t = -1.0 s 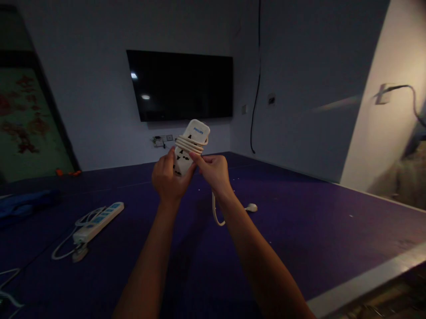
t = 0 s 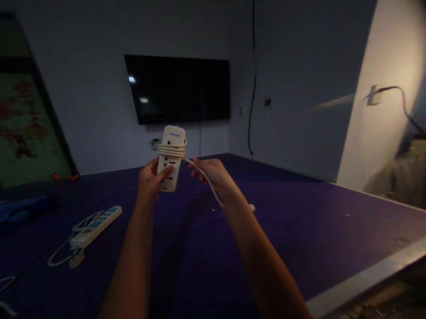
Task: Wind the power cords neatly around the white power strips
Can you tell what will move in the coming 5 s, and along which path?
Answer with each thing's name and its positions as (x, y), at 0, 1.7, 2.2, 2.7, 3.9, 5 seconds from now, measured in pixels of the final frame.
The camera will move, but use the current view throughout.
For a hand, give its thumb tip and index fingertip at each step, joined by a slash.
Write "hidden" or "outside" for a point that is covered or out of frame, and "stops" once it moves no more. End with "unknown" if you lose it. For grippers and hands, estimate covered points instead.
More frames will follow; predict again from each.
white Philips power strip with cord: (170, 158) (194, 149) (175, 160) (162, 159) (183, 150) (180, 155)
left hand: (176, 166)/(169, 157) (186, 169)/(181, 154) (167, 156)/(178, 165) (159, 158)/(165, 166) (185, 163)/(172, 149) (172, 157)/(169, 149)
right hand: (190, 160)/(189, 169) (185, 153)/(189, 169) (167, 168)/(175, 172) (174, 170)/(173, 179) (186, 151)/(189, 175) (183, 155)/(190, 178)

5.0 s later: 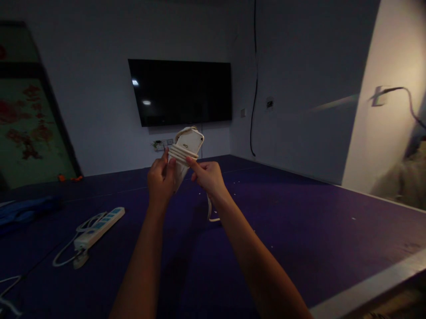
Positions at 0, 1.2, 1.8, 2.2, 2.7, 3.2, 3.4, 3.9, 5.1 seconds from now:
white Philips power strip with cord: (182, 157) (161, 160) (160, 159) (157, 157) (164, 155) (192, 154) (198, 155) (189, 162) (174, 155)
left hand: (175, 159)/(172, 151) (154, 157)/(157, 161) (150, 157)/(157, 165) (151, 158)/(158, 165) (167, 164)/(151, 156) (191, 172)/(181, 157) (199, 175)/(190, 156) (185, 157)/(191, 163) (172, 157)/(177, 163)
right hand: (186, 157)/(192, 180) (189, 161)/(183, 168) (185, 161)/(181, 173) (179, 164)/(178, 181) (168, 168)/(173, 180) (179, 161)/(191, 176) (190, 156)/(198, 173) (188, 156)/(198, 174) (196, 154)/(182, 164)

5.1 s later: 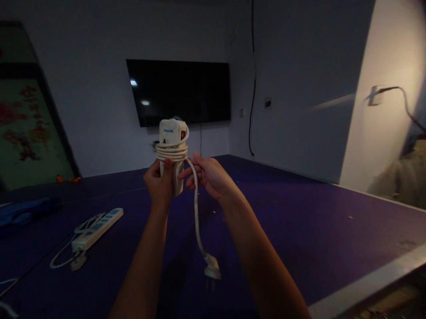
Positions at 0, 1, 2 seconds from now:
white Philips power strip with cord: (172, 156) (164, 158) (173, 147)
left hand: (170, 158)/(175, 164) (172, 165)/(150, 162) (183, 166)/(171, 157)
right hand: (193, 154)/(179, 164) (169, 175)/(161, 180) (189, 159)/(180, 155)

